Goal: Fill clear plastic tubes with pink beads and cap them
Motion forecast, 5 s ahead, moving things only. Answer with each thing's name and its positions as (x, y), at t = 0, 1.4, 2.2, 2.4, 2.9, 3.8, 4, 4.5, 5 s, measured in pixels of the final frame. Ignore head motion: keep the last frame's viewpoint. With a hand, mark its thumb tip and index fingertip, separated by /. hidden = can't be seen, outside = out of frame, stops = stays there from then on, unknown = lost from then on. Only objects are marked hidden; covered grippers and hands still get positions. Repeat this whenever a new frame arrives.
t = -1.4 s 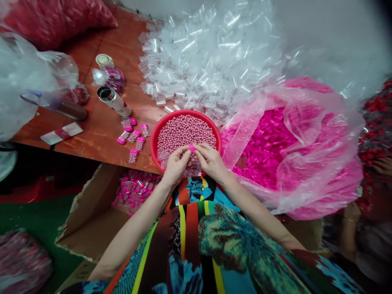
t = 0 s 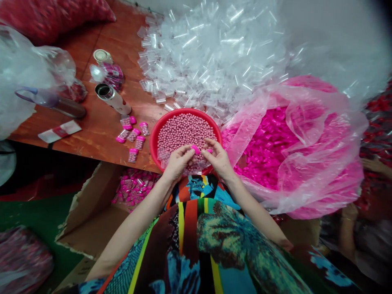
clear tubes of pink beads: (194, 158) (190, 160) (185, 161) (184, 161) hidden hidden hidden hidden hidden
pink plastic caps: (196, 149) (191, 152) (186, 154) hidden hidden hidden hidden hidden hidden
clear tubes of pink beads: hidden hidden hidden hidden hidden hidden hidden (190, 145) (199, 152)
left hand: (197, 151)/(197, 149) (196, 153)/(197, 153) (192, 155)/(191, 154) (190, 156)/(189, 155) unknown
right hand: (201, 150)/(200, 141) (188, 164)/(188, 150) (186, 166)/(183, 151) (183, 167)/(180, 153) (170, 163)/(165, 157) (199, 151)/(196, 148) (206, 153)/(202, 150) (262, 159)/(258, 158) (240, 158)/(240, 159)

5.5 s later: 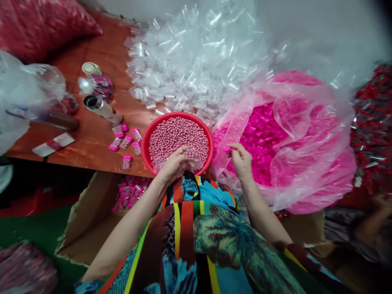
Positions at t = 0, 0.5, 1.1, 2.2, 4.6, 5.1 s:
clear tubes of pink beads: (190, 154) (184, 156) (183, 158) (183, 163) hidden hidden
pink plastic caps: (228, 149) (186, 146) (184, 149) (185, 155) hidden hidden
left hand: (190, 157)/(194, 149) (178, 150)/(189, 149) (180, 152)/(185, 151) (184, 157)/(185, 156) unknown
right hand: (233, 152)/(227, 148) (190, 147)/(187, 141) (188, 149)/(183, 145) (189, 154)/(191, 144) (178, 167)/(175, 166) (178, 164)/(176, 164)

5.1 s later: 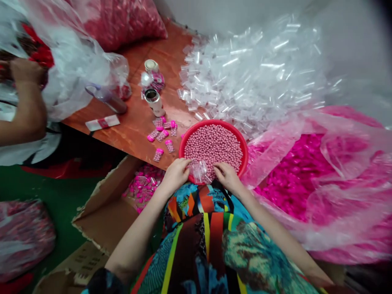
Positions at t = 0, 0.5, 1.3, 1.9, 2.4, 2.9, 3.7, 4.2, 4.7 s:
clear tubes of pink beads: hidden (203, 156) (205, 153) (226, 165) (230, 172) (231, 171) (228, 165) (222, 158) (217, 162)
pink plastic caps: hidden hidden hidden hidden hidden (266, 180) (231, 156) (227, 151) (220, 156)
left hand: (190, 168)/(195, 162) (202, 160)/(204, 152) (210, 157)/(209, 148) (227, 155)/(232, 158) (239, 167)/(234, 169) (239, 165)/(236, 168) (237, 167)/(236, 163) (223, 163)/(223, 157) (226, 166)/(225, 161)
right hand: (214, 168)/(210, 168) (217, 164)/(213, 161) (229, 167)/(224, 164) (280, 181)/(276, 178) (259, 182)/(262, 182) (263, 179)/(264, 179) (241, 162)/(234, 159) (234, 156)/(229, 153) (227, 162)/(223, 161)

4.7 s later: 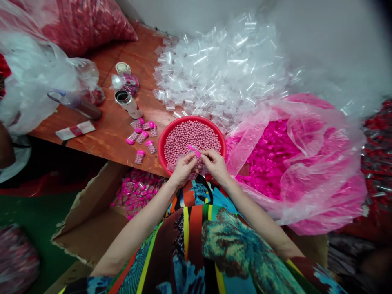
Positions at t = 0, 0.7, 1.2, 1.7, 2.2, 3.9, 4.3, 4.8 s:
clear tubes of pink beads: (192, 157) (195, 160) (195, 161) (197, 159) (196, 159) (198, 162) (201, 165) (196, 165)
pink plastic caps: (195, 150) (197, 153) (197, 155) (200, 153) (197, 152) (200, 156) (202, 158) (194, 158)
right hand: (202, 155)/(198, 155) (204, 158)/(200, 159) (202, 160)/(200, 163) (205, 159)/(202, 162) (203, 158)/(199, 161) (197, 171)/(197, 150) (198, 170)/(199, 156) (192, 172)/(191, 156)

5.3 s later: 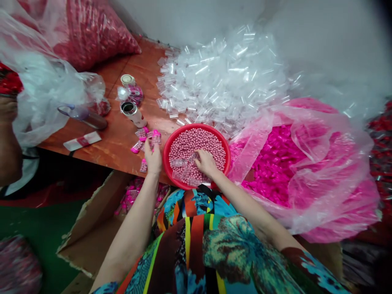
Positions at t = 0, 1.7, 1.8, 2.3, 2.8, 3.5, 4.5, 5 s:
clear tubes of pink beads: (194, 157) (202, 164) (204, 165) (208, 172) (220, 171) (213, 173) (206, 176) (207, 180)
pink plastic caps: hidden hidden hidden hidden (252, 163) (211, 165) (205, 167) (207, 172)
left hand: (157, 141)/(154, 136) (204, 159)/(207, 158) (203, 155)/(210, 159) (210, 159)/(216, 166) (223, 164)/(221, 168) (217, 174)/(212, 171) (209, 173)/(208, 173) (214, 178)/(208, 182)
right hand: (195, 159)/(193, 153) (256, 164)/(252, 161) (255, 169)/(251, 168) unknown

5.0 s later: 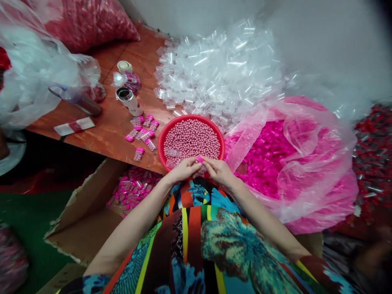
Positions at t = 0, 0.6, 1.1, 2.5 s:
pink plastic caps: (200, 159) (208, 165) (212, 165) (200, 154)
left hand: (206, 164)/(200, 169) (210, 169)/(203, 173) (216, 170)/(209, 175) (207, 158)/(207, 160)
right hand: (203, 164)/(196, 158) (221, 145)/(203, 142) (220, 142)/(199, 137) (196, 171)/(198, 147)

